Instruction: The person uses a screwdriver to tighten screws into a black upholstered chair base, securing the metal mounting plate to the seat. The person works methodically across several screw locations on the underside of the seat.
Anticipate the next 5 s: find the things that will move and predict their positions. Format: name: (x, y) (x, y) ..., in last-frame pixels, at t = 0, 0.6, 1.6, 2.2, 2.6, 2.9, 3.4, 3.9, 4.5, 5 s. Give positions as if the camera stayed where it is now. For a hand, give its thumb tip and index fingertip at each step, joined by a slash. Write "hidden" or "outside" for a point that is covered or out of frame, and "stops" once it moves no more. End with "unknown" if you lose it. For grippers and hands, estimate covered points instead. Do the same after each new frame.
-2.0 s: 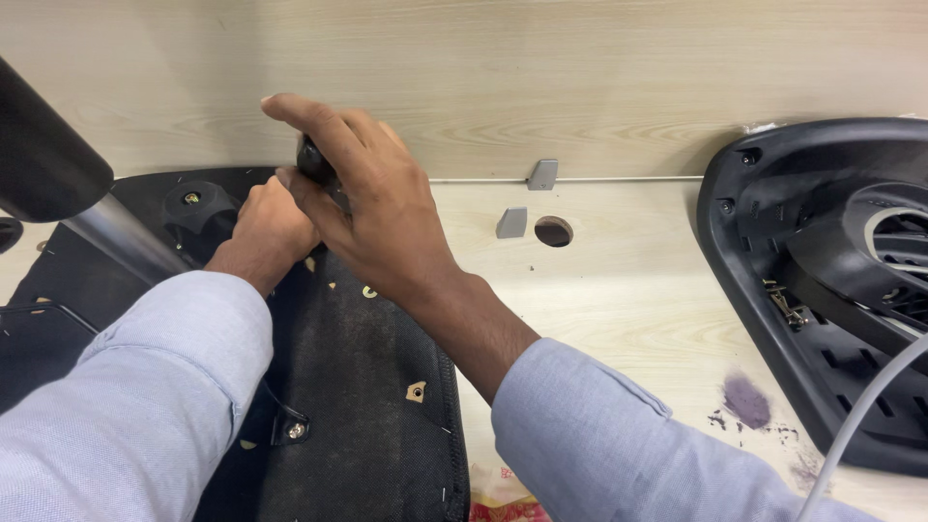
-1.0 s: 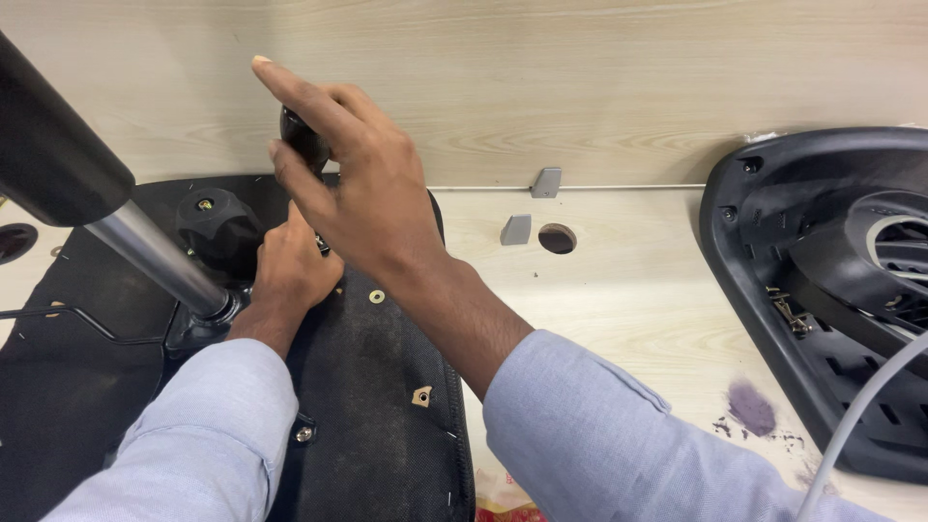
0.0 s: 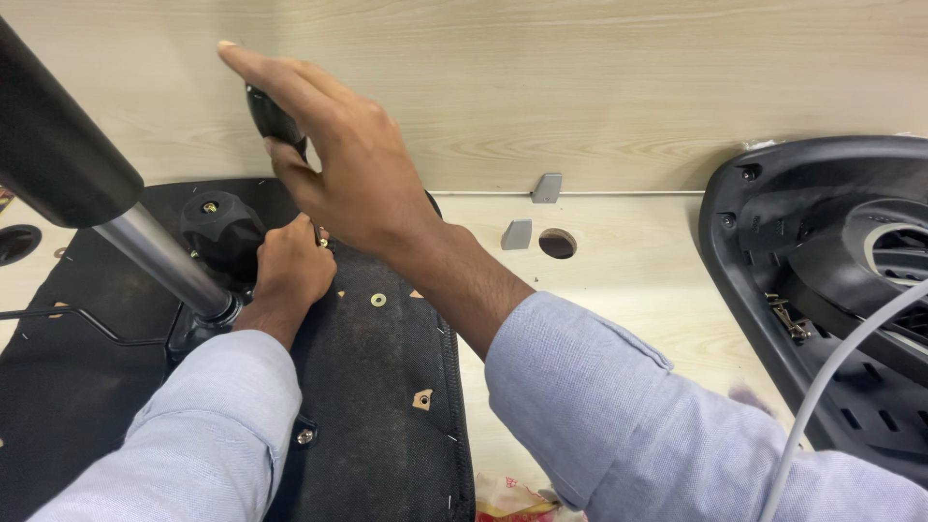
black-handled screwdriver: (286, 130) (303, 137) (297, 143) (320, 137) (332, 137) (323, 134) (326, 132) (327, 130) (314, 120) (315, 112)
right hand: (268, 146)/(234, 53) (285, 144)/(256, 51) (255, 150)/(255, 78) (277, 138)/(287, 69) (317, 134)/(309, 58) (295, 134)/(284, 56) (300, 131)/(298, 44) (311, 141)/(309, 32) (277, 130)/(290, 40) (283, 111)/(284, 35)

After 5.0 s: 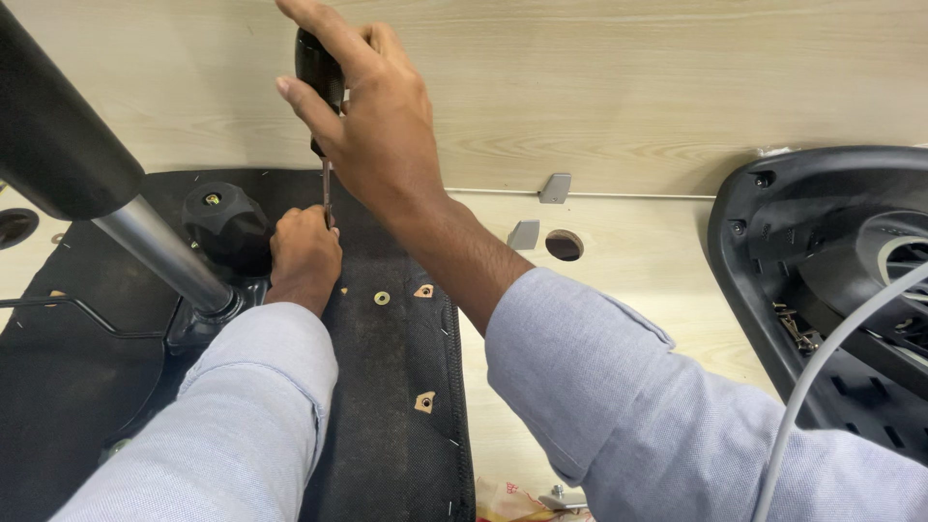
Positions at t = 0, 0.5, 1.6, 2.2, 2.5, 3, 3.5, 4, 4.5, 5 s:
black-handled screwdriver: (323, 96) (326, 111) (352, 105) (397, 124) (402, 129) (390, 132) (371, 141) (394, 136) (381, 129) (373, 129)
left hand: (336, 229)/(327, 227) (336, 230)/(324, 225) (330, 235)/(317, 222) (323, 234)/(333, 231) (314, 241)/(323, 232) (320, 249)/(321, 247) (319, 247)/(304, 251) (322, 251)/(326, 244) (323, 241)/(332, 241) (320, 220)/(319, 219)
right hand: (290, 94)/(295, 13) (290, 71)/(301, 10) (338, 98)/(338, 15) (393, 113)/(404, 51) (399, 118)/(413, 61) (381, 121)/(391, 63) (365, 135)/(374, 69) (383, 126)/(390, 67) (367, 123)/(367, 57) (357, 124)/(363, 46)

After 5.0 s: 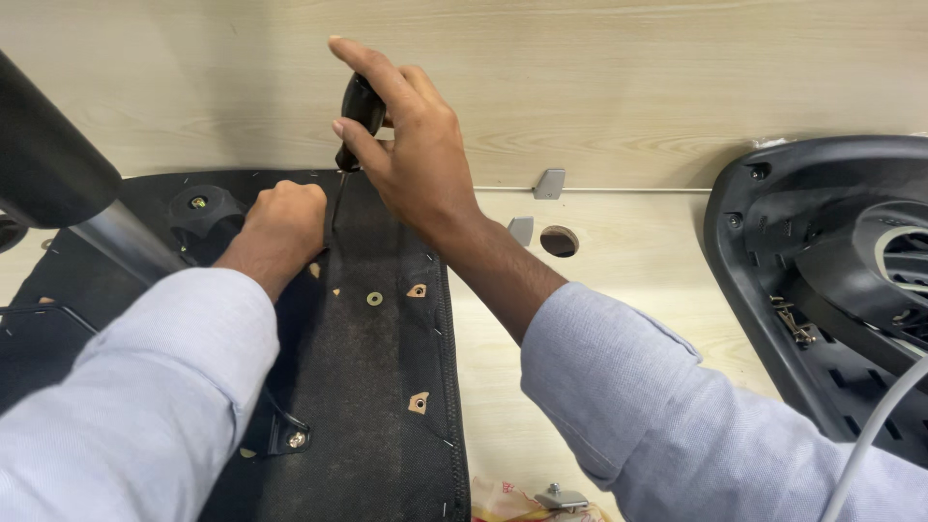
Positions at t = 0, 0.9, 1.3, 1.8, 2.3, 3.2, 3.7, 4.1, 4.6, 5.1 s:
black-handled screwdriver: (355, 130) (345, 135) (347, 137) (348, 137) (327, 148) (333, 141) (335, 142) (338, 137) (328, 135) (303, 132)
left hand: (305, 222)/(305, 220) (318, 277)/(253, 209) (322, 275)/(249, 211) (324, 274)/(252, 209) (327, 273)/(254, 210) (328, 276)/(247, 213) (331, 275)/(250, 210) (317, 268)/(258, 214) (313, 246)/(304, 223) (312, 241)/(305, 230)
right hand: (338, 125)/(342, 42) (333, 128)/(350, 46) (337, 133)/(350, 47) (337, 141)/(349, 56) (298, 144)/(301, 69) (324, 122)/(320, 44) (332, 129)/(323, 50) (330, 127)/(327, 41) (319, 121)/(307, 29) (275, 122)/(261, 27)

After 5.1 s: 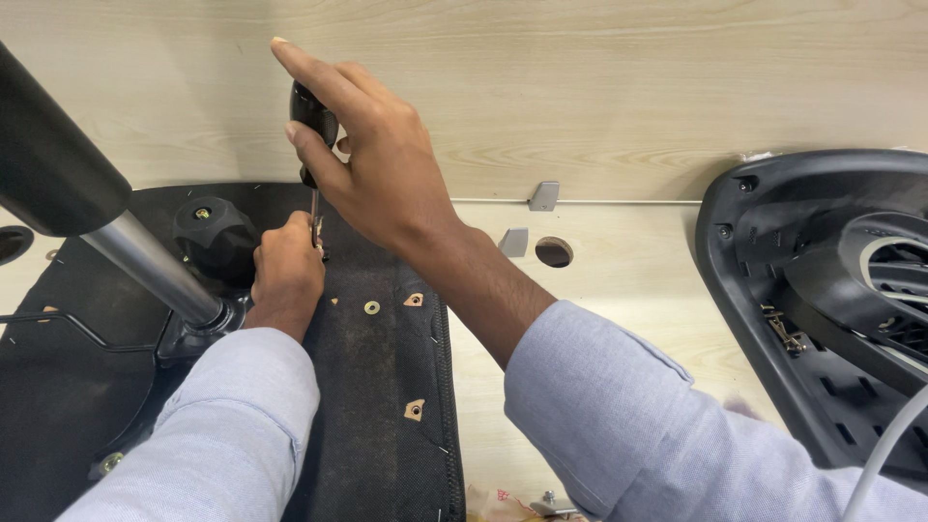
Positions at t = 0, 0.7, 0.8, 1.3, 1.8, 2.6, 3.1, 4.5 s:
black-handled screwdriver: (313, 138) (298, 146) (303, 147) (303, 141) (304, 143) (327, 148) (351, 150) (397, 167)
right hand: (287, 129)/(276, 40) (268, 155)/(246, 76) (264, 157)/(254, 81) (271, 154)/(265, 78) (263, 154)/(261, 81) (303, 133)/(284, 68) (329, 131)/(333, 75) (391, 141)/(404, 101)

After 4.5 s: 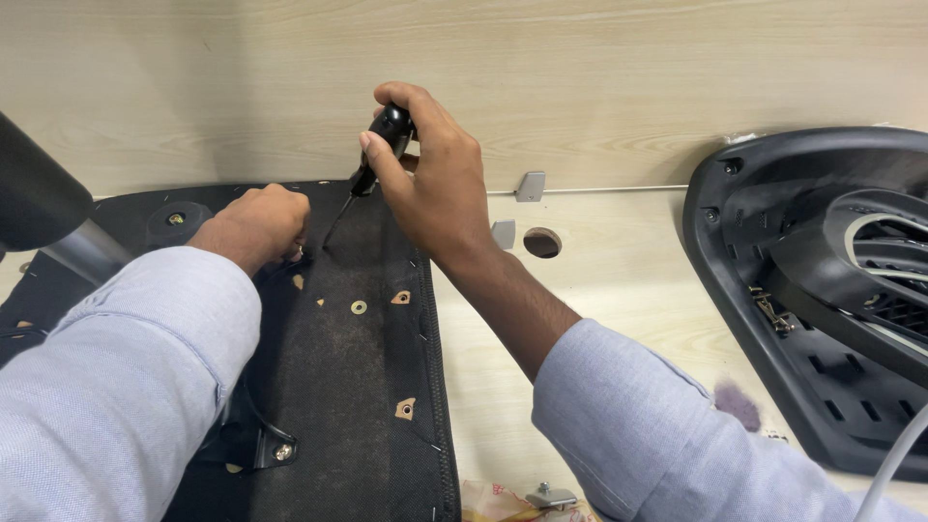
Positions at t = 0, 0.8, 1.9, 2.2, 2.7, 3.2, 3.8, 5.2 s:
black-handled screwdriver: (373, 162) (366, 165) (376, 276) (385, 288) (384, 297) (350, 323) (325, 366) (329, 366)
left hand: (290, 254)/(291, 251) (308, 258)/(289, 256) (297, 266)/(290, 256) (290, 273)/(294, 261) (283, 268)/(291, 264) (286, 269)/(286, 268) (281, 264)/(271, 244) (283, 267)/(269, 274)
right hand: (364, 134)/(377, 92) (356, 143)/(369, 100) (360, 292)/(383, 256) (371, 303)/(392, 273) (367, 317)/(388, 285) (338, 372)/(346, 334) (330, 457)/(309, 404) (333, 454)/(311, 404)

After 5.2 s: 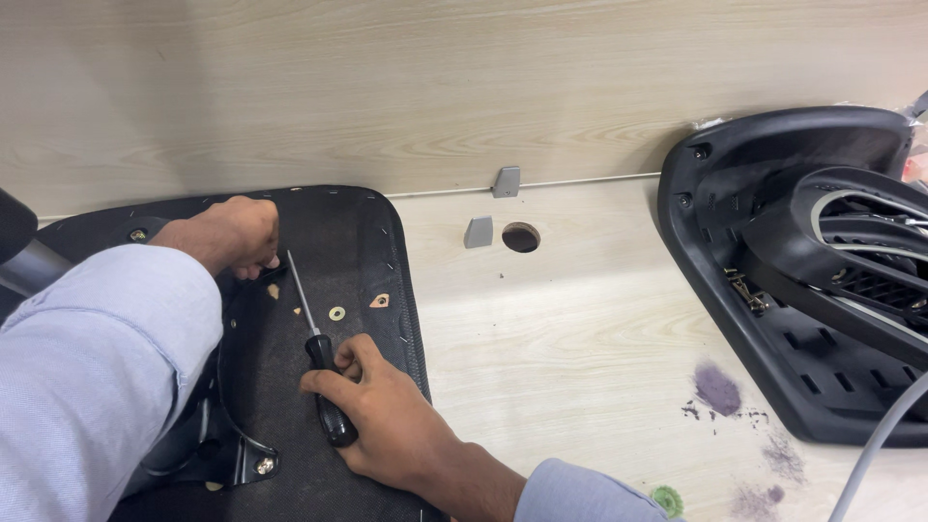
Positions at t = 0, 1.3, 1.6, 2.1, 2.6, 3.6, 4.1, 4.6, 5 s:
left hand: (272, 261)/(258, 269) (276, 254)/(281, 256) (276, 261)/(277, 257) (278, 256)/(280, 257) (275, 259)/(271, 264) (276, 256)/(279, 262) (278, 262)/(276, 263) (280, 264)/(279, 259) (283, 263)/(286, 257)

